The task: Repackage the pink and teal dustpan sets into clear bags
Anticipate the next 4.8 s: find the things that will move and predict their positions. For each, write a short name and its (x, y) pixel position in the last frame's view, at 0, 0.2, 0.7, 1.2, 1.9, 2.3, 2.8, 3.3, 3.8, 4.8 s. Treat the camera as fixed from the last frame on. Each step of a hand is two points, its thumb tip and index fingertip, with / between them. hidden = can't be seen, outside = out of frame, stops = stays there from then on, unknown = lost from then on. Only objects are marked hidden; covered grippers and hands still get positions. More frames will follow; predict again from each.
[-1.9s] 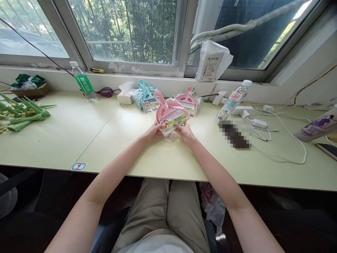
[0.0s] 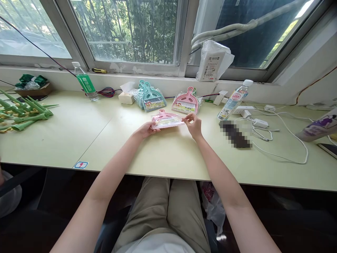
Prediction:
pink dustpan set in clear bag: (167, 120) (168, 118) (168, 116) (164, 112) (163, 114) (167, 118) (169, 120) (170, 120) (170, 118) (173, 111)
left hand: (157, 123)/(159, 121) (160, 127)/(162, 120) (161, 129)/(162, 114) (161, 123)/(160, 116) (157, 117)/(158, 114) (163, 126)/(161, 114) (166, 127)/(166, 119) (166, 128)/(166, 119) (163, 118)/(156, 109) (161, 117)/(161, 120)
right hand: (182, 118)/(185, 120) (183, 118)/(186, 119) (185, 116)/(184, 118) (179, 122)/(177, 117) (180, 119)/(177, 116) (183, 116)/(181, 118) (183, 117)/(184, 118) (183, 116)/(188, 119) (182, 117)/(182, 118) (184, 116)/(184, 116)

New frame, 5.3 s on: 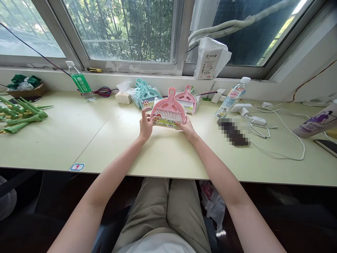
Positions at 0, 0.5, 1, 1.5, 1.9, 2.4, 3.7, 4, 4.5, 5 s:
pink dustpan set in clear bag: (169, 112) (170, 113) (183, 103) (183, 98) stops
teal dustpan: (147, 95) (147, 95) (147, 95) (147, 95) (147, 95) (147, 95) (147, 99) (146, 106) (149, 106) (150, 111)
small teal hand brush: (147, 96) (147, 96) (147, 96) (147, 96) (147, 96) (147, 96) (147, 99) (146, 106) (148, 106) (150, 111)
colorful paper label card: (148, 104) (148, 104) (148, 104) (148, 104) (148, 104) (148, 104) (150, 110) (150, 114) (152, 115) (154, 119)
clear plastic bag: (146, 97) (146, 97) (146, 97) (146, 97) (146, 97) (146, 97) (147, 100) (145, 107) (148, 107) (149, 112)
left hand: (156, 116)/(153, 111) (158, 121)/(153, 115) (170, 111)/(170, 105) (171, 101)/(174, 96) (179, 110)/(183, 110) (178, 110)/(183, 109) (141, 112)/(142, 111) (139, 112)/(131, 105) (140, 113)/(136, 109) (142, 113)/(141, 113)
right hand: (174, 121)/(180, 117) (177, 121)/(181, 116) (190, 113)/(195, 109) (188, 106)/(195, 100) (188, 106)/(196, 100) (191, 109)/(196, 100) (178, 118)/(177, 115) (179, 112)/(178, 109) (184, 107)/(185, 104) (181, 110)/(182, 110)

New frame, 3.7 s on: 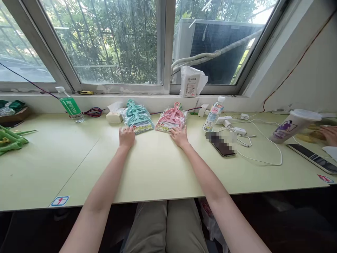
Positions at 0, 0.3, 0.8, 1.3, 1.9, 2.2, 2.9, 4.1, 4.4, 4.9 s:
teal dustpan: (139, 118) (138, 124) (141, 125) (143, 129) (150, 135) (146, 131) (151, 128) (156, 132) (155, 133) (160, 145)
small teal hand brush: (139, 118) (138, 124) (141, 124) (143, 129) (149, 133) (145, 129) (150, 126) (154, 131) (154, 132) (159, 143)
colorful paper label card: (143, 127) (142, 131) (144, 131) (146, 136) (148, 146) (150, 138) (156, 137) (162, 138) (162, 139) (190, 135)
clear plastic bag: (138, 119) (138, 126) (140, 126) (141, 131) (147, 138) (143, 134) (148, 130) (126, 138) (117, 142) (117, 142)
left hand: (133, 132)/(134, 130) (131, 131)/(123, 125) (133, 132)/(128, 128) (134, 132)/(133, 132) (139, 141)/(140, 135) (136, 138)/(137, 131) (141, 139)/(143, 130) (109, 136)/(109, 133) (130, 130)/(128, 124) (152, 136)/(154, 138)
right hand: (170, 134)/(168, 131) (170, 128)/(169, 125) (174, 123)/(175, 120) (172, 126)/(172, 126) (151, 148)/(147, 144) (155, 143)/(153, 142) (160, 134)/(164, 134) (165, 134)/(168, 131) (165, 134)/(168, 131) (194, 131)/(195, 125)

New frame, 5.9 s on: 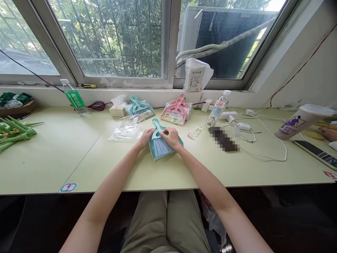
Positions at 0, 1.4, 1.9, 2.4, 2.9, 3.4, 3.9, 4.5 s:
teal dustpan: (163, 144) (159, 141) (172, 144) (171, 144) (170, 142) (166, 137) (158, 130) (155, 127)
small teal hand brush: (160, 138) (177, 136) (170, 144) (170, 144) (168, 142) (165, 134) (156, 128) (154, 125)
colorful paper label card: (195, 132) (195, 132) (195, 132) (195, 132) (195, 132) (194, 130) (194, 129) (161, 133)
left hand: (156, 129)/(158, 134) (147, 133)/(148, 136) (156, 140)/(158, 136) (153, 138)/(159, 138) (153, 133)/(156, 130) (162, 136)/(161, 132) (156, 132)/(153, 126) (156, 130)/(154, 125)
right hand: (160, 131)/(163, 135) (178, 127)/(180, 128) (164, 139)/(166, 138) (163, 139)/(165, 138) (163, 137)/(165, 136) (187, 123)/(190, 118) (197, 126)/(196, 127) (161, 130)/(161, 123)

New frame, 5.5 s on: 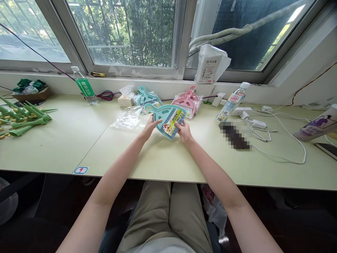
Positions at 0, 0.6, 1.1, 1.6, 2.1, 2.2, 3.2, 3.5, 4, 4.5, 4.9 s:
teal dustpan: (168, 119) (165, 124) (166, 124) (170, 122) (167, 122) (169, 120) (173, 115) (171, 117) (173, 114) (169, 116) (172, 115)
small teal hand brush: (166, 117) (163, 123) (164, 122) (167, 119) (165, 120) (167, 118) (171, 113) (169, 115) (171, 111) (167, 113) (170, 112)
clear plastic bag: (129, 119) (133, 120) (145, 107) (147, 106) (147, 104) (148, 104) (152, 107) (154, 106) (161, 102) (158, 105) (160, 105)
left hand: (162, 121)/(159, 113) (141, 123)/(145, 121) (146, 117)/(148, 114) (150, 119)/(154, 113) (156, 118)/(152, 109) (153, 115)/(139, 104) (162, 120)/(165, 117) (163, 122)/(165, 121) (166, 120)/(170, 121) (160, 117)/(164, 116) (163, 118)/(155, 114)

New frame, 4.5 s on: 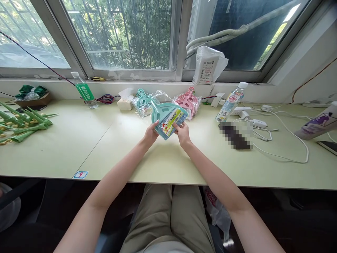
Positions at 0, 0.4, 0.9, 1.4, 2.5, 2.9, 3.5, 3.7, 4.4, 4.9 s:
teal dustpan: (168, 117) (171, 117) (169, 121) (170, 123) (160, 129) (161, 128) (168, 120) (172, 118) stops
small teal hand brush: (166, 115) (169, 114) (167, 118) (167, 118) (158, 125) (158, 124) (166, 117) (170, 116) stops
colorful paper label card: (172, 121) (175, 121) (171, 125) (172, 125) (165, 132) (165, 131) (172, 123) (175, 123) stops
clear plastic bag: (156, 107) (158, 108) (159, 113) (158, 116) (147, 131) (149, 130) (162, 118) (166, 117) (174, 118) (174, 119)
left hand: (159, 119)/(163, 118) (162, 120)/(154, 116) (163, 126)/(166, 121) (163, 129)/(166, 128) (160, 127)/(164, 121) (163, 128)/(166, 123) (159, 121)/(154, 119) (168, 125)/(169, 123) (170, 124)/(173, 121) (170, 127)/(171, 123)
right hand: (172, 121)/(175, 121) (175, 121)/(178, 121) (172, 124)/(175, 123) (172, 126)/(175, 124) (164, 129)/(167, 126) (163, 129)/(167, 126) (174, 123)/(177, 122) (176, 122)/(179, 121) stops

